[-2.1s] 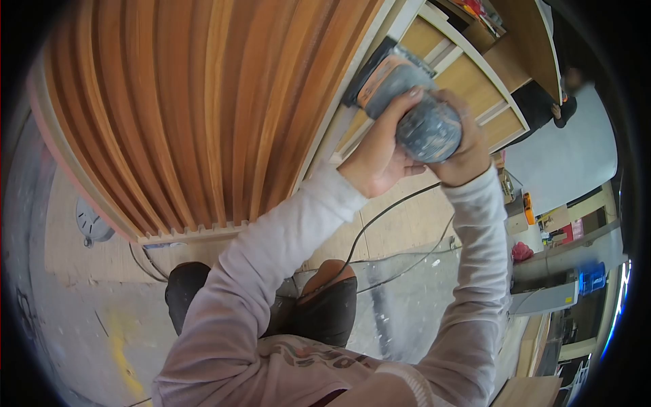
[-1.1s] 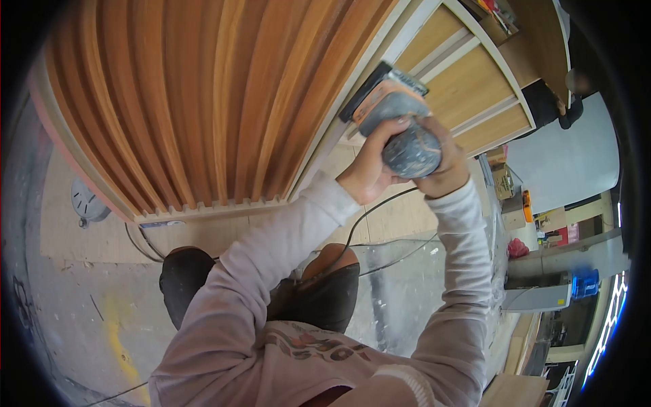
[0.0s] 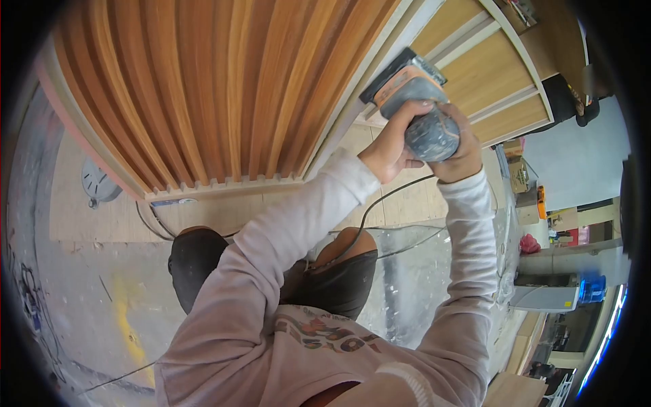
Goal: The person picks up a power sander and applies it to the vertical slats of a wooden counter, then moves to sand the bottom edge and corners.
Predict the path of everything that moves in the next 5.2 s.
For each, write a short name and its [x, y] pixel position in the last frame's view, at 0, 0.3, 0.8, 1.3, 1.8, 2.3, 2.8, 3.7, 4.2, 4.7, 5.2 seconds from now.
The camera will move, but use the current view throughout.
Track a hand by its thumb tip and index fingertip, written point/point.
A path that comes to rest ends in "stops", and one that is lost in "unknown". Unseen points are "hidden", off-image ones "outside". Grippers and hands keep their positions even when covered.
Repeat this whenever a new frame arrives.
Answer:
grey and orange power sander: [415, 102] [432, 79] [435, 82] [383, 131] [378, 131] [374, 140] [352, 167] [347, 172] [332, 189] [326, 195] [343, 176]
left hand: [423, 102]/[437, 113] [446, 76]/[461, 96] [444, 77]/[463, 94] [383, 132]/[402, 133] [378, 133]/[397, 133] [376, 142]/[391, 142] [350, 170]/[365, 166] [344, 177]/[357, 172] [326, 195]/[337, 187] [320, 201]/[332, 192] [341, 183]/[352, 175]
right hand: [422, 139]/[438, 103] [441, 118]/[462, 76] [447, 118]/[462, 75] [394, 163]/[397, 133] [388, 161]/[394, 133] [382, 169]/[390, 142] [369, 190]/[361, 169] [362, 197]/[352, 175] [349, 214]/[335, 193] [343, 217]/[328, 200] [358, 202]/[349, 180]

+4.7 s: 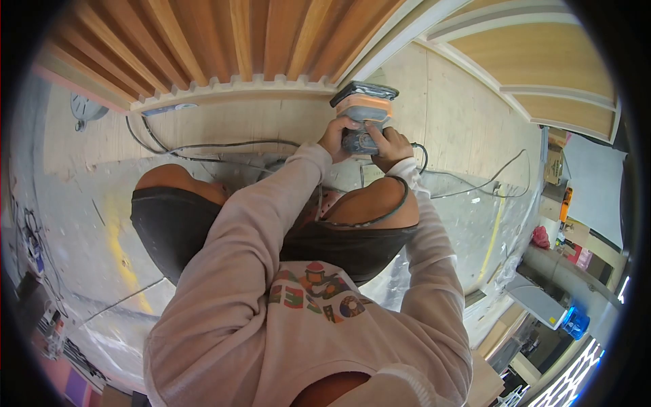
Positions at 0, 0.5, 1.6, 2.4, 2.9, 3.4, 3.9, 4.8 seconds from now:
grey and orange power sander: [362, 115] [391, 96] [360, 134] [290, 111] [287, 113] [311, 113] [276, 112] [298, 107]
black sander power cord: [405, 189] [405, 189] [405, 189] [405, 189] [241, 198] [218, 192] [135, 173] [124, 220]
left hand: [353, 121]/[370, 113] [389, 105]/[403, 98] [378, 168]/[343, 157] [296, 124]/[277, 129] [267, 152]/[261, 134] [222, 200]/[213, 193] [153, 169]/[148, 161] [147, 226]/[151, 182]
right hand: [377, 146]/[363, 121] [403, 133]/[400, 104] [363, 162]/[365, 158] [295, 126]/[297, 121] [300, 123]/[296, 121] [330, 122]/[323, 116] [293, 122]/[286, 115] [317, 115]/[326, 116]

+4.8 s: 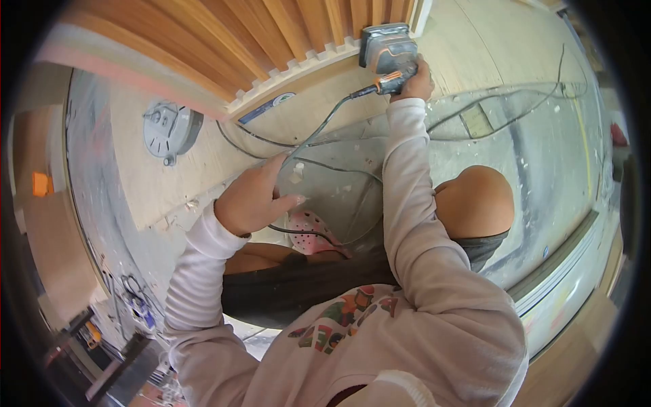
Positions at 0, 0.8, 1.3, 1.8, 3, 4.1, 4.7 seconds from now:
grey and orange power sander: [391, 58] [414, 53] [408, 53] [408, 53] [361, 70] [334, 82] [314, 93]
black sander power cord: [290, 156] [318, 130] [321, 130] [320, 129] [293, 118] [269, 148] [251, 159]
left hand: [296, 198]/[288, 152] [330, 164]/[317, 122] [328, 165]/[313, 126] [332, 160]/[318, 122] [313, 140]/[295, 111] [295, 167]/[277, 130] [269, 184]/[252, 152]
right hand: [411, 55]/[415, 59] [435, 53]/[432, 58] [424, 56]/[432, 60] [420, 55]/[430, 59] [375, 64]/[365, 70] [348, 76]/[336, 81] [323, 87]/[321, 91]

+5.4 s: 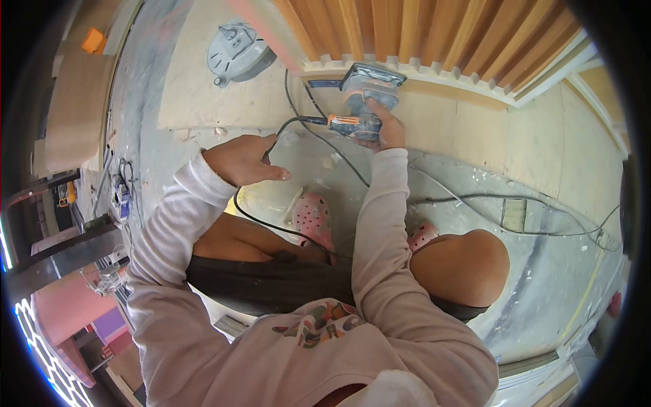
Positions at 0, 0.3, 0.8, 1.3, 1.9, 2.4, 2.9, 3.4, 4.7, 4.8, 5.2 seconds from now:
grey and orange power sander: [366, 100] [330, 99] [327, 100] [400, 101] [406, 100] [483, 113] [499, 121] [491, 118] [371, 94] [357, 93] [325, 96]
black sander power cord: [273, 144] [250, 126] [260, 131] [300, 175] [313, 154] [384, 125] [395, 133] [398, 126] [307, 123] stops
left hand: [285, 174]/[272, 151] [262, 166]/[251, 132] [267, 156]/[264, 123] [361, 143]/[358, 115] [386, 130]/[357, 122] [420, 147]/[404, 124] [428, 154]/[418, 134] [435, 155]/[427, 117] [350, 109]/[366, 114] [336, 109]/[351, 112] [306, 112]/[321, 111]
right hand: [372, 97]/[368, 101] [334, 95]/[326, 98] [327, 97]/[329, 103] [411, 102]/[402, 103] [413, 105]/[421, 116] [497, 122]/[499, 135] [507, 129]/[512, 141] [496, 126]/[503, 137] [364, 101]/[396, 113] [349, 102]/[382, 112] [316, 107]/[347, 111]

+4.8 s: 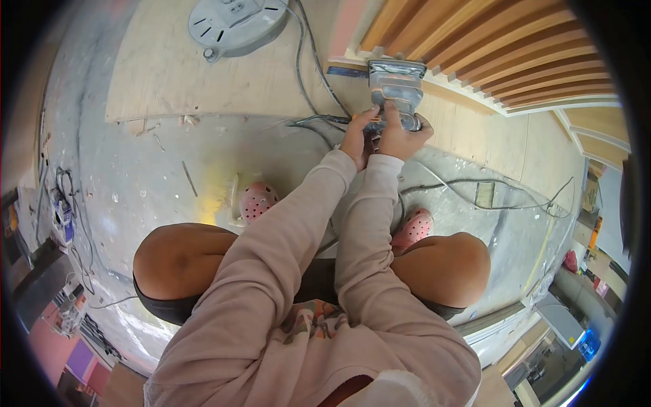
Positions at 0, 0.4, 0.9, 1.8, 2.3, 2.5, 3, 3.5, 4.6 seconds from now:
grey and orange power sander: [395, 92] [358, 88] [387, 98] [409, 102] [425, 101] [412, 97] [396, 94] [365, 89] [415, 99]
left hand: [372, 104]/[381, 108] [334, 103]/[347, 103] [373, 110]/[383, 115] [392, 108]/[400, 118] [406, 122]/[407, 123] [396, 116]/[394, 117] [386, 106]/[383, 109] [341, 102]/[354, 107] [402, 115]/[401, 118]
right hand: [390, 99]/[415, 113] [347, 99]/[382, 107] [395, 106]/[409, 113] [414, 108]/[421, 115] [434, 108]/[434, 114] [417, 103]/[419, 111] [395, 98]/[407, 112] [362, 97]/[387, 106] [419, 106]/[424, 115]

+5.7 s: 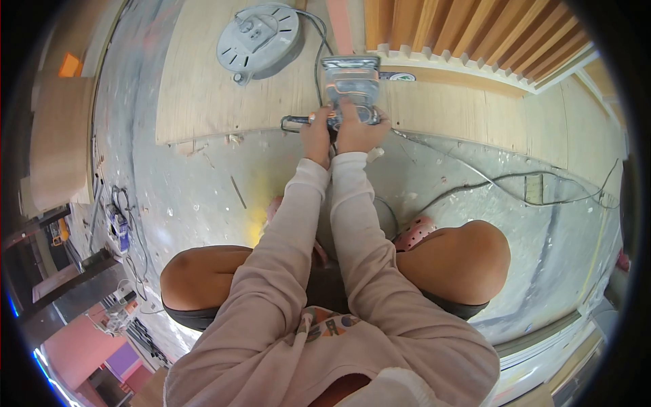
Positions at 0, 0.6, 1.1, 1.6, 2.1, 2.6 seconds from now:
grey and orange power sander: [351, 88] [338, 83] [375, 80] [327, 73] [314, 67] [327, 50]
left hand: [327, 101]/[331, 108] [319, 103]/[312, 104] [371, 98]/[365, 108] [298, 86]/[302, 91] [277, 80]/[280, 82] [283, 64]/[300, 73]
right hand: [346, 95]/[376, 106] [318, 100]/[359, 97] [384, 93]/[394, 99] [301, 93]/[350, 86] [288, 92]/[346, 73] [303, 76]/[360, 59]

